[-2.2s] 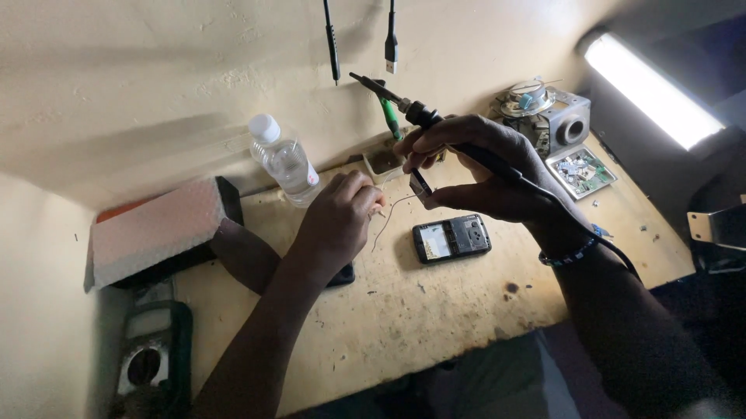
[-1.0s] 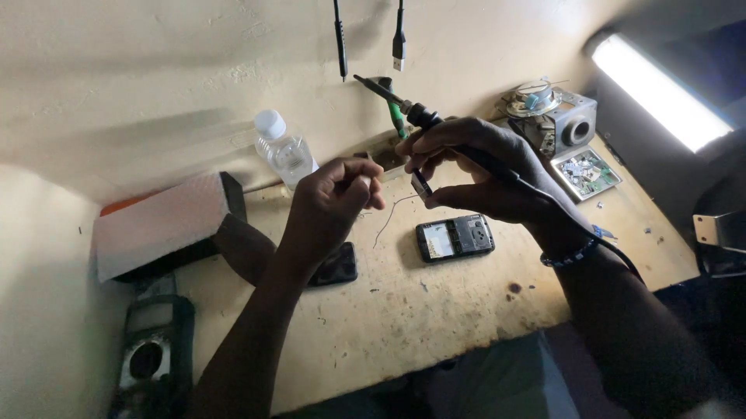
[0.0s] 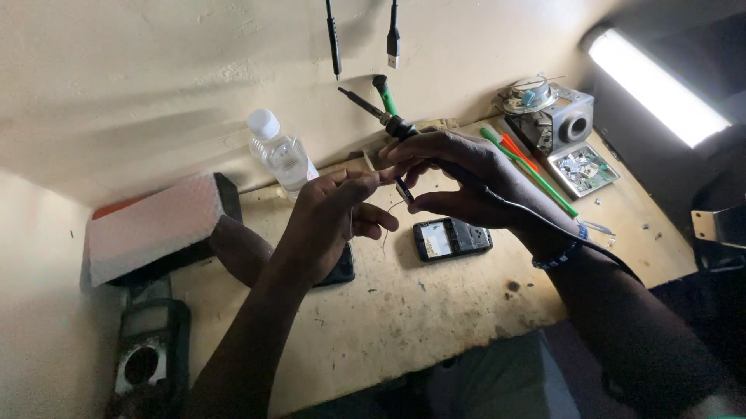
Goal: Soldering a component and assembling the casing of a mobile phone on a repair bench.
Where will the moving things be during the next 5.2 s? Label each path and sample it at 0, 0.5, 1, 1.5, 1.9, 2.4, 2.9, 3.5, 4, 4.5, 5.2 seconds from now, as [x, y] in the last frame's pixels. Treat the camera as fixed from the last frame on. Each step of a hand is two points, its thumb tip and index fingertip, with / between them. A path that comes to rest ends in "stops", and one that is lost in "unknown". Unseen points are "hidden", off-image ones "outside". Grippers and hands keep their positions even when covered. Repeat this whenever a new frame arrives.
black soldering iron: [402, 129] [381, 156] [388, 148] [394, 149] [387, 153] [386, 151] [398, 137] [465, 134] [449, 166] [441, 177] [445, 179]
small phone battery with wire lead: [403, 191] [392, 207] [396, 211] stops
left hand: [380, 170]/[388, 175] [384, 193]/[388, 196] [388, 196]/[391, 198] [395, 201]/[394, 202] [395, 201]/[395, 201] [395, 199]/[399, 203] [405, 211]/[404, 220] stops
right hand: [397, 211]/[385, 155] [392, 218]/[372, 179] [400, 203]/[379, 172] [406, 188]/[391, 174] [396, 191]/[379, 179] [396, 190]/[381, 176] [405, 179]/[389, 160] [482, 112]/[464, 116] [440, 137]/[440, 151] [431, 163]/[430, 170] [448, 172]/[450, 162]

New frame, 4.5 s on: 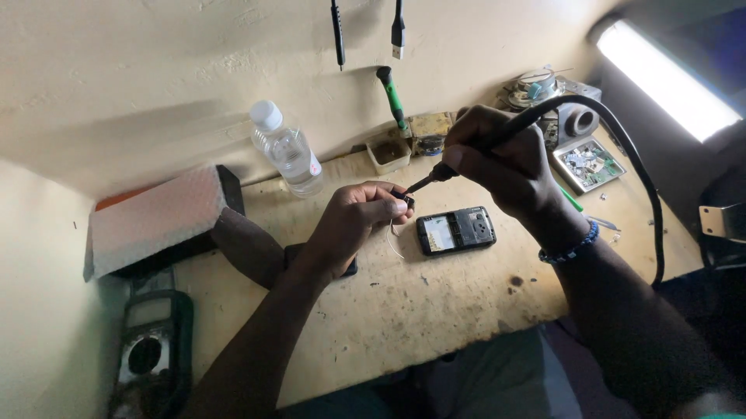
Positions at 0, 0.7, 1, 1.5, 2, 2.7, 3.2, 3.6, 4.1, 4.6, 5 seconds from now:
right hand: [437, 156]/[436, 163] [454, 165]/[456, 155] [452, 166]/[453, 157] [449, 167]/[454, 159] [447, 167]/[452, 160] [447, 167]/[450, 162] [454, 163]/[458, 155] [452, 167]/[455, 158] [447, 171]/[453, 165] [454, 166]/[459, 157] [456, 163]/[460, 155]

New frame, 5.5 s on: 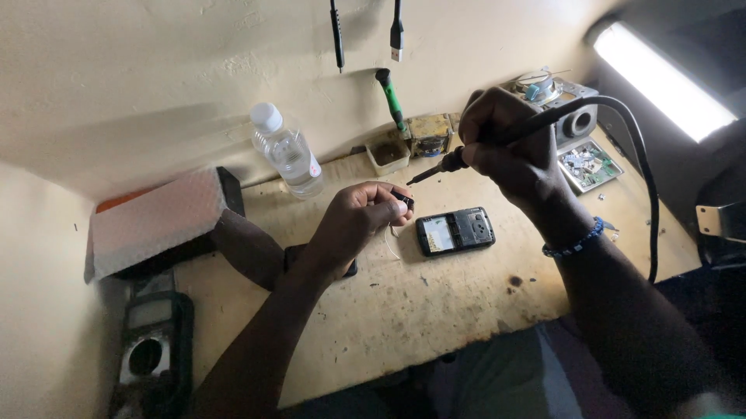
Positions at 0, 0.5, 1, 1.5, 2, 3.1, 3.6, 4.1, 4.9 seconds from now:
black soldering iron: [456, 159] [466, 150] [469, 141] [473, 139] [500, 94] [515, 55] [547, 58] [482, 127] [445, 163]
black phone with open back: [455, 232] [455, 232] [455, 232] [455, 232] [455, 232] [436, 227] [426, 227] stops
thin white wire: hidden [397, 198] [393, 201] [390, 203] [411, 205] [399, 217] [394, 204] [375, 211] [395, 224]
left hand: [408, 206]/[406, 216] [394, 186]/[402, 204] [384, 208]/[393, 185] [385, 219]/[399, 178] [408, 219]/[403, 208] [423, 254]/[407, 213] [384, 211]/[388, 203] [391, 210]/[392, 209] [386, 218]/[393, 215]
right hand: [463, 151]/[465, 143] [476, 145]/[480, 133] [486, 137]/[494, 125] [488, 134]/[498, 122] [530, 79]/[529, 88] [540, 78]/[511, 82] [633, 57]/[563, 37] [502, 132]/[493, 106] [455, 148]/[446, 145]

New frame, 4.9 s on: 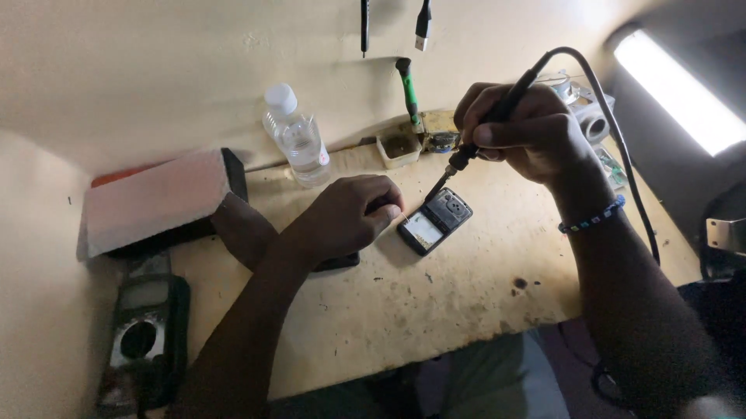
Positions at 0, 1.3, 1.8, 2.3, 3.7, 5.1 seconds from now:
black soldering iron: [464, 156] [446, 178] [448, 178] [444, 183] stops
right hand: [476, 140]/[466, 137] [438, 177]/[440, 167] [441, 176]/[443, 167] [443, 183]/[443, 176] [446, 188]/[448, 183] [447, 186]/[450, 182]

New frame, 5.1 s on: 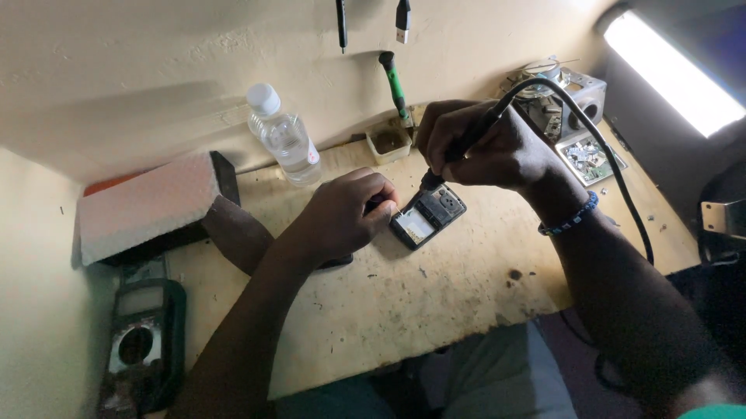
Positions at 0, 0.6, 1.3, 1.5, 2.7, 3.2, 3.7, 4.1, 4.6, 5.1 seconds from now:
right hand: [433, 180]/[436, 175] [439, 177]/[440, 173] [449, 168]/[450, 162] [452, 169]/[451, 162] [440, 178]/[438, 170] [431, 180]/[434, 173] stops

